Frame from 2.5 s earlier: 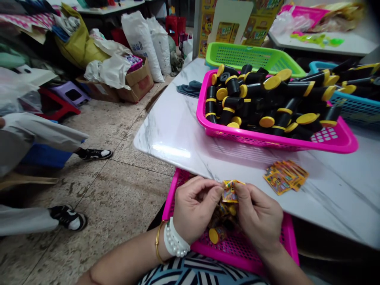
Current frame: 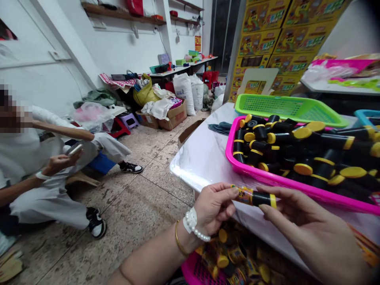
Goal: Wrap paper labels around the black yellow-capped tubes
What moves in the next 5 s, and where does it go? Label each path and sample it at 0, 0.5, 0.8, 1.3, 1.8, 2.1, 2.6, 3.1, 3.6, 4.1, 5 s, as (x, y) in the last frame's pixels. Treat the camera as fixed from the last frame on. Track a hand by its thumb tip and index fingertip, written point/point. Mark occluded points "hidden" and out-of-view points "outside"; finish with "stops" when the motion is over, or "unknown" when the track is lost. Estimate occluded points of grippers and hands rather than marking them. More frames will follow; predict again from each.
yellow printed label sleeve: (244, 195) (243, 198) (233, 206) (239, 204) (238, 205) (237, 207) (237, 207) (245, 211) (246, 224) (246, 225) (246, 239)
black yellow-capped tube: (263, 199) (264, 205) (249, 211) (247, 209) (243, 206) (241, 209) (241, 209) (247, 212) (248, 225) (247, 228) (247, 242)
left hand: (242, 190)/(235, 192) (235, 195)/(234, 199) (239, 212)/(238, 207) (252, 215)/(245, 204) (250, 212)/(248, 203) (248, 211)/(247, 204) (245, 211)/(242, 206) (245, 201)/(239, 212) (242, 212)/(240, 225) (243, 209)/(247, 228) (241, 225)/(243, 247)
right hand: (263, 207)/(265, 192) (259, 211)/(263, 197) (254, 224)/(252, 203) (257, 221)/(254, 205) (251, 220)/(252, 208) (252, 225)/(253, 213) (247, 223)/(251, 210) (251, 224)/(247, 201) (255, 230)/(253, 223) (254, 232)/(250, 227) (252, 255)/(245, 246)

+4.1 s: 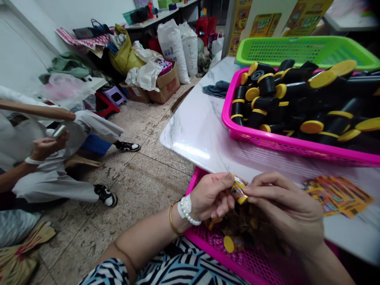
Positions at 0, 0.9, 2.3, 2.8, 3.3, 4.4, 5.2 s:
yellow printed label sleeve: (239, 189) (238, 202) hidden hidden (217, 212) hidden hidden
black yellow-capped tube: (240, 192) (238, 205) hidden hidden (218, 214) hidden hidden
yellow printed label sleeve: hidden hidden hidden hidden hidden (312, 194) (247, 174)
left hand: (236, 175)/(239, 191) (234, 190)/(234, 208) unknown
right hand: (247, 194)/(243, 192) (243, 215)/(237, 208) unknown

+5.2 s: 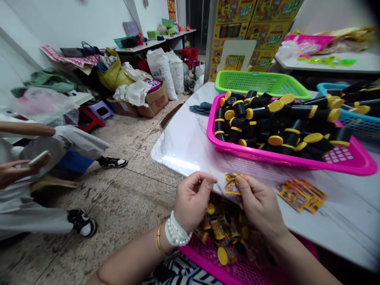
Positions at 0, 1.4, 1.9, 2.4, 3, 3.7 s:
yellow printed label sleeve: (233, 184) (211, 184) (197, 188) (195, 180) (213, 172) (215, 172)
black yellow-capped tube: hidden hidden (238, 125) (244, 172) (239, 172) (230, 173)
left hand: (215, 176)/(217, 183) (208, 184)/(207, 189) (195, 185)/(190, 189) (193, 177)/(190, 183) (212, 167)/(211, 171) (214, 166)/(212, 171)
right hand: (236, 178)/(236, 195) (222, 171)/(229, 181) (232, 127)/(237, 125) (245, 182)/(245, 169) (241, 174)/(238, 162) (233, 170)/(230, 172)

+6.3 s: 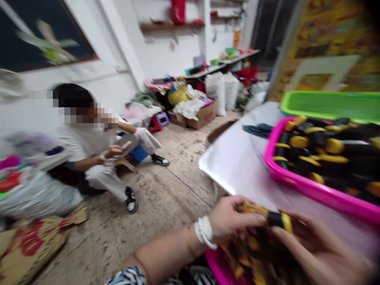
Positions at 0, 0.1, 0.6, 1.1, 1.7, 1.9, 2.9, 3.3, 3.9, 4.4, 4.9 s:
yellow printed label sleeve: (255, 211) (257, 214) (262, 216) (264, 217) (279, 214) (286, 213) (282, 230) (278, 230) (273, 216) (280, 227) (276, 256)
black yellow-capped tube: (277, 220) (272, 221) (273, 221) (271, 221) (291, 225) (293, 218) (285, 236) (280, 234) (277, 221) (283, 232) (277, 263)
left hand: (274, 225)/(266, 221) (278, 223)/(266, 220) (279, 218)/(277, 217) (279, 220)/(271, 215) (293, 224)/(295, 225) (297, 217)/(288, 199) (287, 222)/(284, 239) (280, 218)/(280, 238) (279, 211)/(268, 221) (279, 211)/(282, 238) (281, 244)/(278, 260)

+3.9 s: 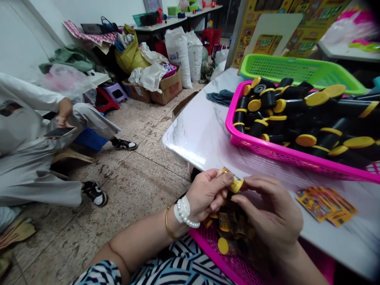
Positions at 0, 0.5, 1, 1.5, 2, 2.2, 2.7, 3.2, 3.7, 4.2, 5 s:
yellow printed label sleeve: (230, 179) (235, 186) (232, 211) hidden hidden hidden hidden hidden hidden hidden hidden
black yellow-capped tube: (233, 182) (237, 190) (233, 216) hidden hidden hidden hidden hidden hidden hidden hidden
yellow printed label sleeve: hidden hidden hidden (309, 191) (263, 199) (260, 191) (246, 187) (243, 177) (224, 169) (249, 148) (264, 152)
black yellow-capped tube: hidden hidden hidden hidden hidden hidden hidden hidden hidden (310, 123) (289, 159)
left hand: (235, 174)/(226, 184) (235, 173)/(236, 194) (236, 200)/(233, 210) (263, 220)/(260, 215) (262, 191)/(257, 197) (253, 181)/(249, 186) (248, 191)/(249, 193) (239, 179)/(236, 182) (227, 167)/(224, 175) (253, 144)/(248, 147) (261, 146)/(256, 150)
right hand: (236, 197)/(246, 183) (240, 195)/(241, 188) (246, 219)/(239, 209) (308, 200)/(306, 201) (272, 199)/(277, 186) (267, 187)/(262, 195) (254, 192)/(248, 201) (256, 178)/(253, 191) (271, 144)/(264, 145) (308, 129)/(302, 113) (285, 162)/(297, 150)

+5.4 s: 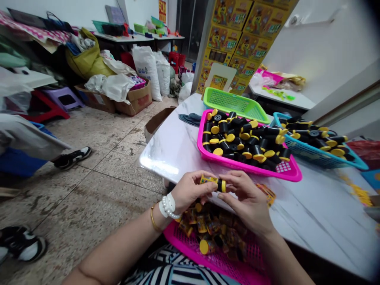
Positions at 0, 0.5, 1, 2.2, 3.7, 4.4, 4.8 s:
yellow printed label sleeve: (209, 183) (213, 193) (202, 198) (208, 231) (202, 230) (195, 225) (190, 226)
black yellow-capped tube: (218, 185) (218, 196) (206, 200) (212, 232) (205, 230) (199, 226) (194, 227)
pink basket of labeled tubes: (215, 236) (215, 236) (215, 236) (212, 243) (210, 225) stops
left hand: (221, 185)/(219, 179) (218, 194)/(220, 191) (207, 199)/(208, 194) (167, 229)/(164, 206) (209, 239)/(211, 229) (202, 233)/(201, 223) (199, 230)/(195, 227)
right hand: (222, 195)/(223, 179) (226, 204)/(224, 193) (213, 212)/(212, 199) (216, 242)/(219, 232) (208, 238)/(210, 229) (202, 232)/(202, 225) (197, 236)/(198, 227)

